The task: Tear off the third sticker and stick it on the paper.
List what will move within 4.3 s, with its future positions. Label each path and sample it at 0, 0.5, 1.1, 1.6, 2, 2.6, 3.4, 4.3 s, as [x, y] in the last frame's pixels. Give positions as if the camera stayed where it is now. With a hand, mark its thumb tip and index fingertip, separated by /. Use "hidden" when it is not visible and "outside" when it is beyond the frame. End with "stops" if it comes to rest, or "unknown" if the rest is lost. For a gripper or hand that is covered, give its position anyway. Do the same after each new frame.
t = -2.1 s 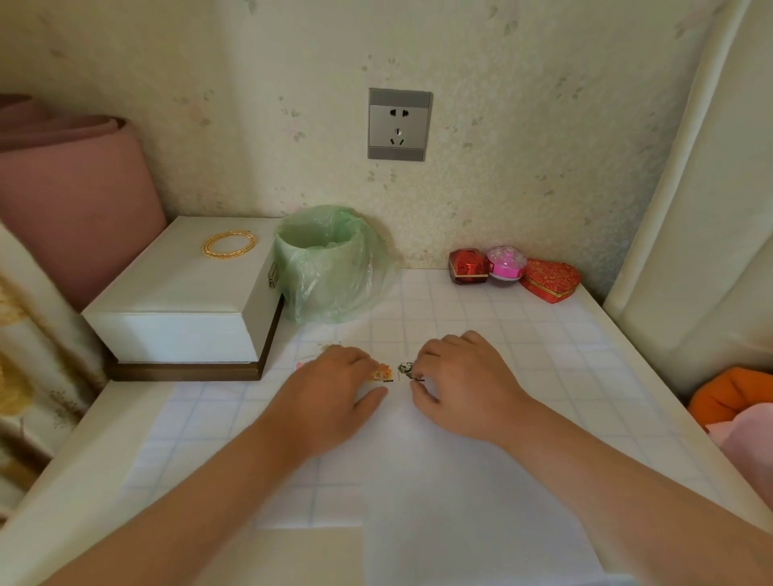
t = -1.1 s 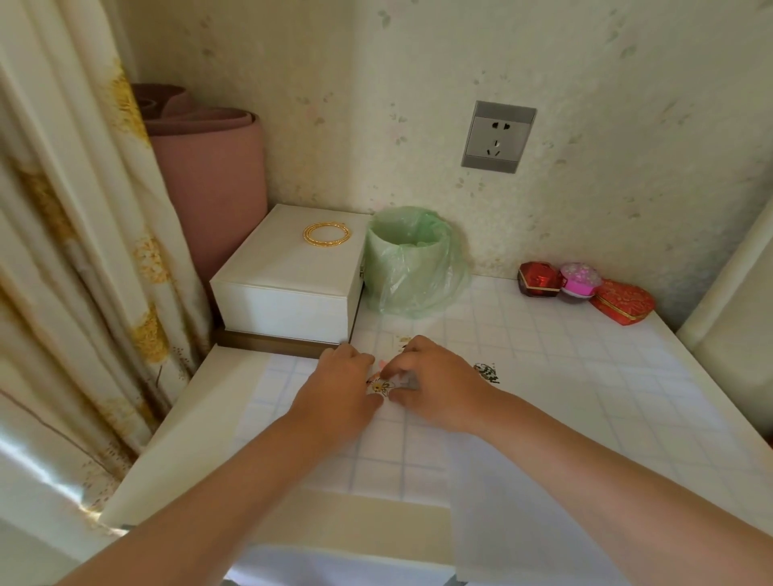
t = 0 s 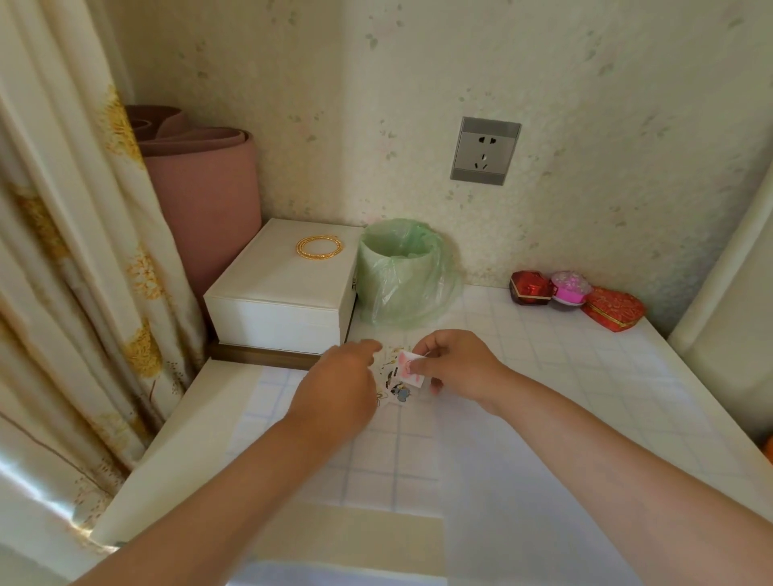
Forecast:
pink picture sticker: [409, 369] [431, 356] [448, 372] [473, 356] [468, 370] [473, 346] stops
left hand: [366, 364]/[380, 335] [397, 357]/[398, 355] [412, 340]/[428, 340] [474, 352]/[464, 353] [471, 354]/[471, 355] [482, 332]/[483, 334] stops
right hand: [412, 369]/[415, 362] [435, 351]/[431, 349] [457, 364]/[450, 361] [495, 352]/[484, 359] [485, 353]/[480, 356] [495, 330]/[482, 340] [492, 336]/[487, 349] [492, 335]/[489, 353]

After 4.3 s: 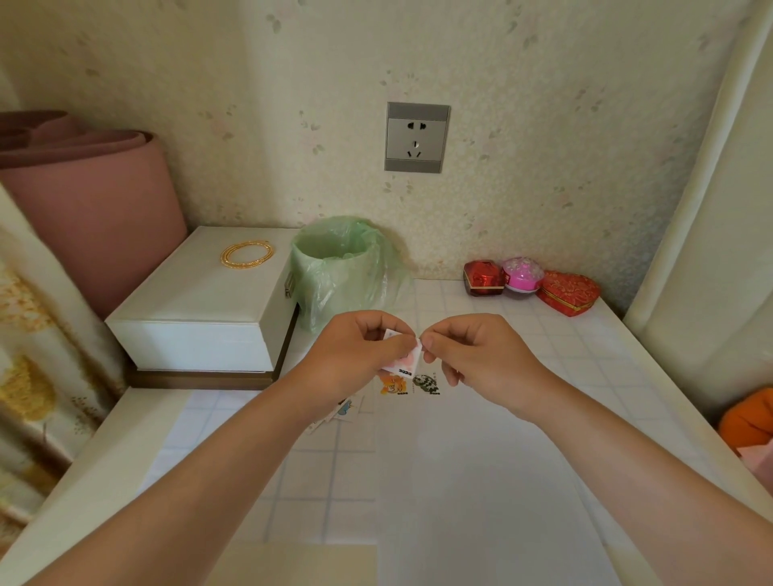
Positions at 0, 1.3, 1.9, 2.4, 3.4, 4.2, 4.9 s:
pink picture sticker: [403, 354] [401, 353] [404, 358] [409, 351] [376, 336] [288, 282] [393, 318]
small peeled sticker backing: hidden hidden hidden hidden [386, 330] [326, 252] hidden
left hand: [413, 341]/[417, 341] [411, 339]/[417, 338] [414, 343]/[419, 344] [415, 333]/[398, 325] [371, 334]/[373, 342] [267, 290]/[271, 301] [370, 325]/[372, 337]
right hand: [425, 336]/[421, 357] [424, 336]/[419, 353] [427, 342]/[419, 361] [431, 334]/[425, 357] [389, 331]/[388, 336] [337, 236]/[335, 229] [412, 309]/[413, 300]

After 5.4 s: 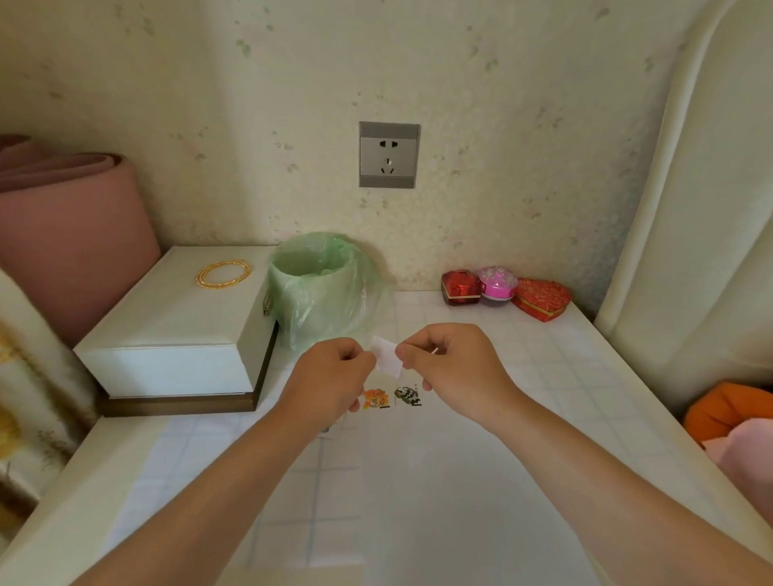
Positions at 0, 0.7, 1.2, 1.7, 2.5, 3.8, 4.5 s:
pink picture sticker: [386, 356] [407, 363] [406, 363] [444, 367] [438, 391] stops
left hand: [364, 358]/[362, 378] [396, 360]/[413, 346] [394, 362]/[390, 366] [400, 375]/[409, 347] [419, 416]/[420, 386] [413, 415]/[437, 407] [425, 423]/[435, 397]
right hand: [400, 346]/[398, 355] [421, 373]/[413, 384] [422, 339]/[415, 347] [455, 350]/[450, 356] [440, 380]/[443, 382] [433, 389]/[439, 389] [452, 390]/[447, 384]

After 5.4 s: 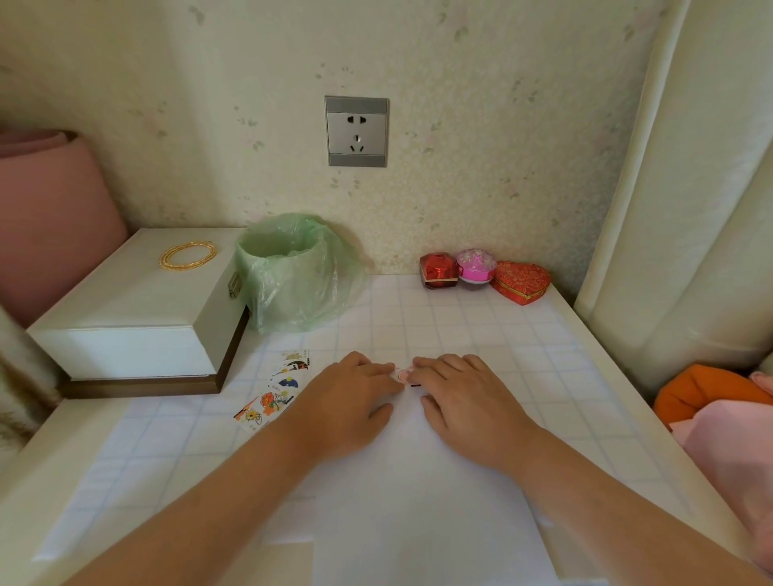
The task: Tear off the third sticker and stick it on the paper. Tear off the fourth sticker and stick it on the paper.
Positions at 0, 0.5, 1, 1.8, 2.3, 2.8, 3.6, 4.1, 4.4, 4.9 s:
orange flower sticker: [269, 404] [269, 404] [269, 404] [269, 404] [269, 404] [269, 404] [283, 372] [344, 361] [357, 356] [362, 362]
left hand: [389, 402]/[401, 391] [391, 403]/[393, 382] [396, 411]/[396, 382] [390, 414]/[390, 390] [312, 389]/[324, 373] [268, 419]/[271, 391] [270, 358]/[273, 359] [342, 345]/[342, 346] [364, 343]/[365, 343] [369, 350]/[370, 349]
right hand: [427, 395]/[412, 379] [426, 393]/[423, 389] [427, 394]/[415, 379] [428, 394]/[429, 400] [350, 378]/[345, 376] [271, 406]/[280, 380] [292, 364]/[286, 363] [360, 344]/[354, 351] [379, 335]/[371, 349] [375, 346]/[370, 356]

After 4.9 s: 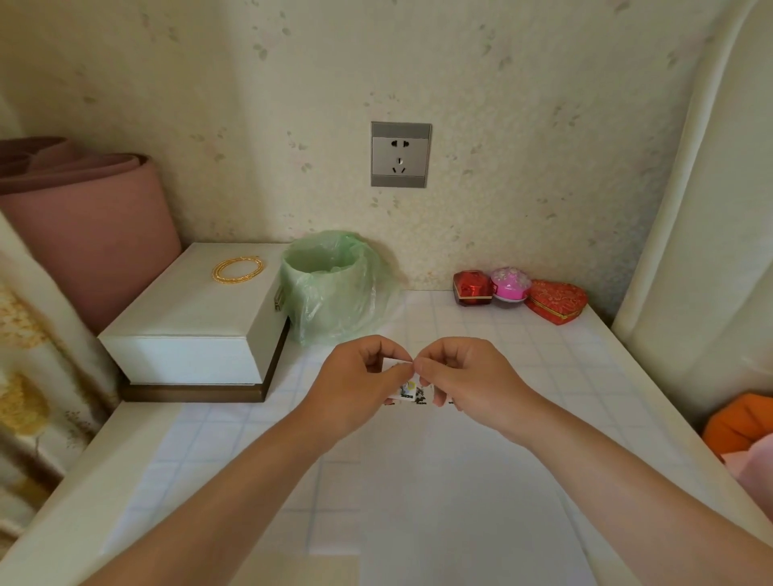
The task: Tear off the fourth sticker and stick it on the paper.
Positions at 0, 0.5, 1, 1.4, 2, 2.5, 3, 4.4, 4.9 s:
orange flower sticker: [405, 378] [398, 379] [403, 384] [402, 387] [398, 386] [396, 376] [403, 360] [266, 297] [312, 298]
small peeled sticker backing: hidden hidden hidden hidden hidden hidden [408, 343] [312, 246] hidden
left hand: [412, 367]/[414, 365] [408, 365]/[411, 365] [413, 370]/[415, 370] [415, 375]/[413, 373] [411, 377]/[409, 374] [409, 368]/[406, 358] [399, 354]/[405, 359] [241, 304]/[250, 312] [285, 309]/[288, 319]
right hand: [419, 363]/[414, 372] [420, 362]/[413, 374] [420, 366]/[414, 377] [421, 372]/[414, 384] [417, 371]/[414, 385] [417, 362]/[411, 379] [408, 351]/[403, 363] [327, 246]/[321, 252] [336, 287]/[328, 297]

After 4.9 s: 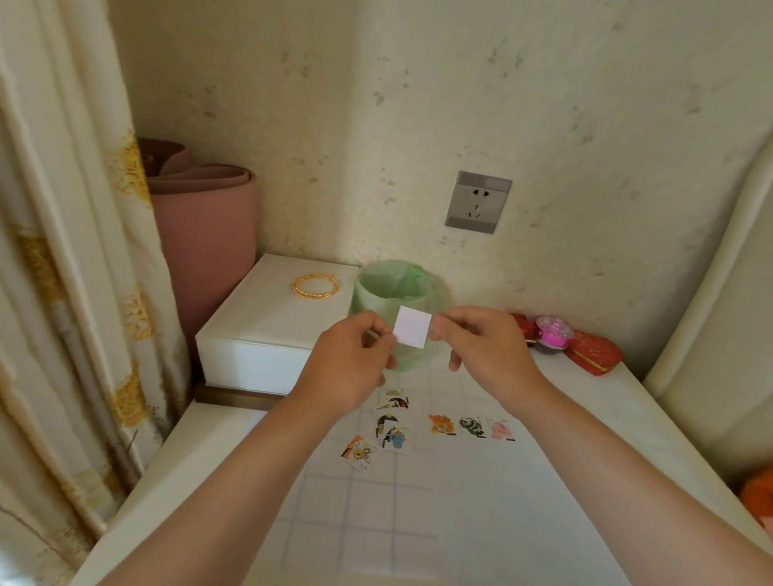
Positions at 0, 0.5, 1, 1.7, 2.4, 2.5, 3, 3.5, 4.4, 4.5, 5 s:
orange flower sticker: [412, 326] [470, 370] [468, 380] [506, 390] [552, 407] [553, 410] [537, 422] [535, 428] [536, 431] [538, 431] [542, 430]
left hand: [389, 334]/[392, 344] [443, 374]/[443, 387] [444, 393]/[453, 402] [479, 370]/[476, 386] [504, 421]/[506, 407] [517, 444]/[527, 421] [515, 453]/[515, 433] [512, 453]/[516, 430] [531, 462]/[524, 442] [541, 464]/[526, 439] [552, 478]/[534, 427]
right hand: [437, 319]/[429, 328] [485, 361]/[482, 366] [488, 375]/[494, 342] [515, 384]/[514, 386] [557, 405]/[559, 405] [558, 409]/[560, 410] [537, 418]/[545, 423] [534, 423]/[539, 427] [530, 420]/[547, 419] [536, 420]/[539, 405] [568, 459]/[536, 441]

